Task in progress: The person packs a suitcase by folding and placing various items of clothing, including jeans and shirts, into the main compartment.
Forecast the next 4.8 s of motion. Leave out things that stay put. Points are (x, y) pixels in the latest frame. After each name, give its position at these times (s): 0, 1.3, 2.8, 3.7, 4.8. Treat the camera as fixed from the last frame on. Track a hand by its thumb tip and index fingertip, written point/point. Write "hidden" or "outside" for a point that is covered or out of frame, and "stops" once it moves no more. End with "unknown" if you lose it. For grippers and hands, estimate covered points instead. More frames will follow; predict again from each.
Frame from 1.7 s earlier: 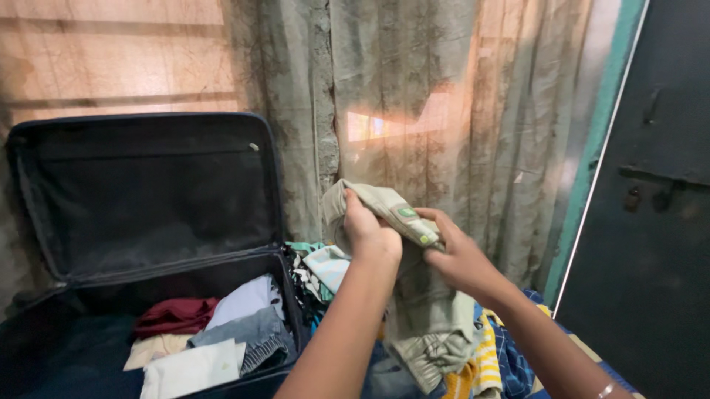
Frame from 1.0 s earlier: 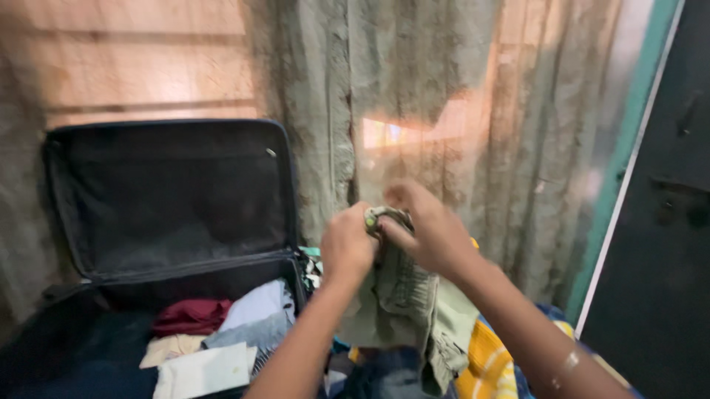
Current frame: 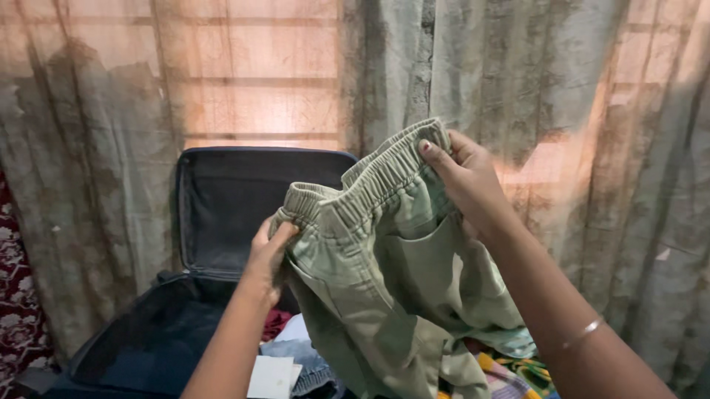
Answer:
light green trousers: (399, 266) (338, 269) (389, 307) (440, 217) (520, 307)
left hand: (293, 223)/(296, 218) (270, 195)/(275, 196) (379, 272)/(350, 223) (386, 161)/(369, 159) (495, 262)/(486, 252)
right hand: (426, 152)/(422, 151) (369, 282)/(362, 262) (404, 230)/(394, 224) (623, 199)/(639, 193) (567, 276)/(552, 258)

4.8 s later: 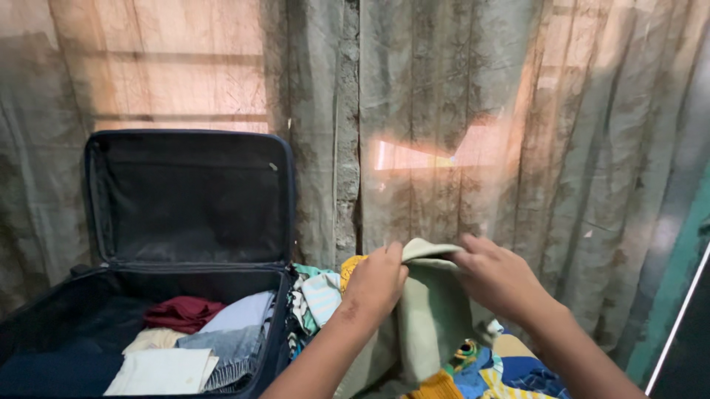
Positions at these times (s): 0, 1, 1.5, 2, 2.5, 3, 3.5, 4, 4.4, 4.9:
light green trousers: (424, 310) (378, 295) (361, 297) (297, 281) (286, 299) (301, 314) (303, 346) (309, 315) (311, 315) (365, 291)
left hand: (402, 267)/(395, 258) (341, 216)/(375, 219) (329, 222)/(336, 226) (255, 203)/(255, 179) (233, 216)/(234, 218) (261, 249)/(241, 218) (264, 303)/(263, 273) (254, 251)/(271, 253) (255, 246)/(271, 260) (325, 253)/(302, 230)
right hand: (464, 278)/(452, 260) (436, 241)/(410, 259) (397, 225)/(391, 221) (348, 208)/(353, 181) (326, 206)/(339, 195) (334, 235)/(359, 220) (343, 293)/(336, 264) (326, 209)/(330, 210) (338, 214)/(335, 219) (381, 241)/(360, 242)

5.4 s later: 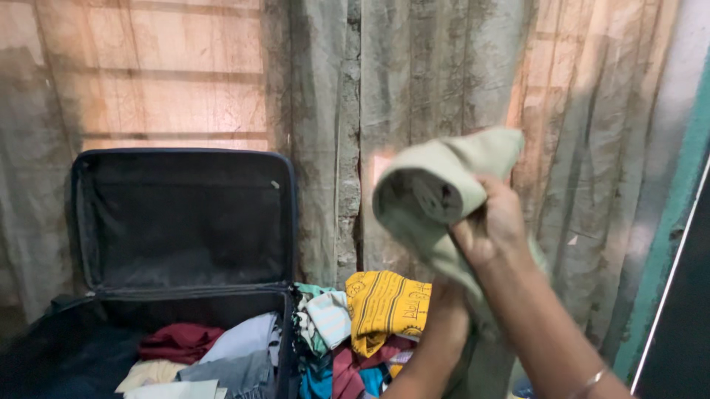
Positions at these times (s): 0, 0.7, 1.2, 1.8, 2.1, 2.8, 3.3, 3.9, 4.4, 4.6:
light green trousers: (449, 205) (347, 283) (350, 352) (384, 370) (393, 325) (403, 336) (472, 332) (422, 257) (417, 280) (414, 287)
left hand: (453, 288)/(458, 283) (294, 275)/(332, 280) (325, 318)/(343, 294) (368, 273)/(390, 285) (313, 283)/(334, 289) (363, 271)/(410, 278) (446, 257)/(472, 276) (365, 265)/(436, 257) (335, 281)/(389, 254) (364, 274)/(396, 263)
right hand: (468, 175)/(448, 163) (353, 238)/(344, 226) (355, 332)/(356, 328) (382, 291)/(368, 294) (401, 281)/(393, 241) (397, 318)/(427, 285) (467, 274)/(445, 286) (451, 239)/(415, 235) (442, 256)/(421, 238) (427, 253)/(410, 246)

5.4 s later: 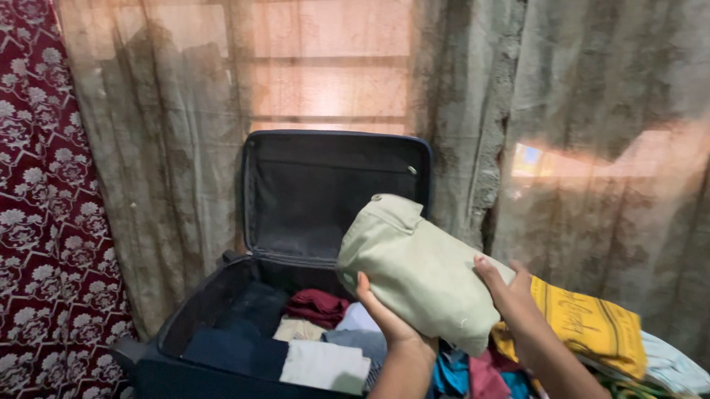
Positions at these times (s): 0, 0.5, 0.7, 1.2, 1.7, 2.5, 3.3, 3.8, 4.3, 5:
light green trousers: (419, 272) (352, 270) (338, 281) (344, 284) (342, 288) (348, 297) (354, 316) stops
left hand: (360, 277)/(394, 251) (307, 279)/(325, 275) (315, 284)/(312, 285) (327, 286)/(316, 296) (351, 309)/(343, 288) (357, 335)/(348, 309) (358, 349)/(348, 322) (347, 360)/(340, 341) (400, 328)/(397, 332) outside/(519, 395)
right hand: (482, 259)/(498, 265) (407, 267)/(401, 268) (390, 273)/(392, 276) (388, 277)/(409, 278) (370, 304)/(389, 288) (370, 317)/(394, 303) (372, 350)/(397, 328) (372, 382)/(392, 356) (416, 324)/(414, 328) (540, 345)/(535, 361)

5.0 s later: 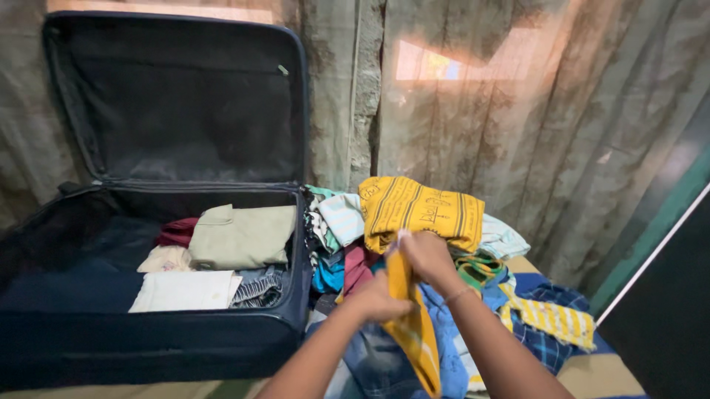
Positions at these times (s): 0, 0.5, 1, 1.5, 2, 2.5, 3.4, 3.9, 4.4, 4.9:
yellow, purple and pink striped knit pants: (410, 310) (324, 239) (360, 212) (372, 175) (377, 186) (330, 185) (368, 182) (350, 191) (351, 170) (360, 159)
left hand: (407, 306)/(387, 280) (333, 159)/(329, 139) (322, 162)/(314, 169) (252, 81)/(280, 90) (358, 81)/(331, 92) (271, 66)/(260, 87) (320, 116)/(332, 139) (321, 136)/(309, 103) (325, 151)/(307, 123) (325, 120)/(296, 120)
right hand: (401, 235)/(400, 250) (366, 165)/(368, 120) (361, 115)/(359, 107) (415, 82)/(405, 73) (365, 95)/(400, 94) (324, 189)/(320, 137) (373, 112)/(388, 97) (360, 163)/(370, 114) (366, 161)/(372, 131) (362, 151)/(354, 151)

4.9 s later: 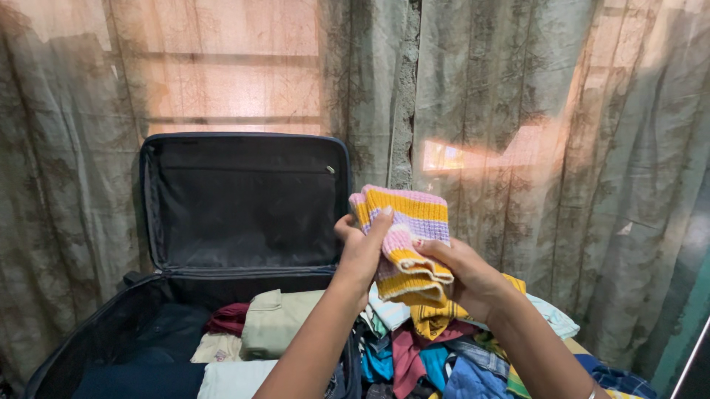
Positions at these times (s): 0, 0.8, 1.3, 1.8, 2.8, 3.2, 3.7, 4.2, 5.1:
yellow, purple and pink striped knit pants: (405, 244) (360, 220) (317, 261) (305, 317) (305, 385) (304, 387) (305, 382) (301, 373) (301, 373)
left hand: (388, 217)/(356, 215) (345, 212)/(361, 206) (289, 234)/(306, 235) (286, 306)/(280, 302) (295, 358)/(294, 334) (295, 360)/(296, 339) (296, 378)/(294, 354) (374, 312)/(371, 308) (471, 367)/(457, 354)
right hand: (423, 242)/(411, 241) (360, 213)/(398, 179) (330, 249)/(328, 256) (312, 289)/(347, 276) (301, 359)/(317, 332) (301, 375)/(320, 343) (300, 390)/(318, 357) (390, 291)/(387, 294) (481, 392)/(475, 370)

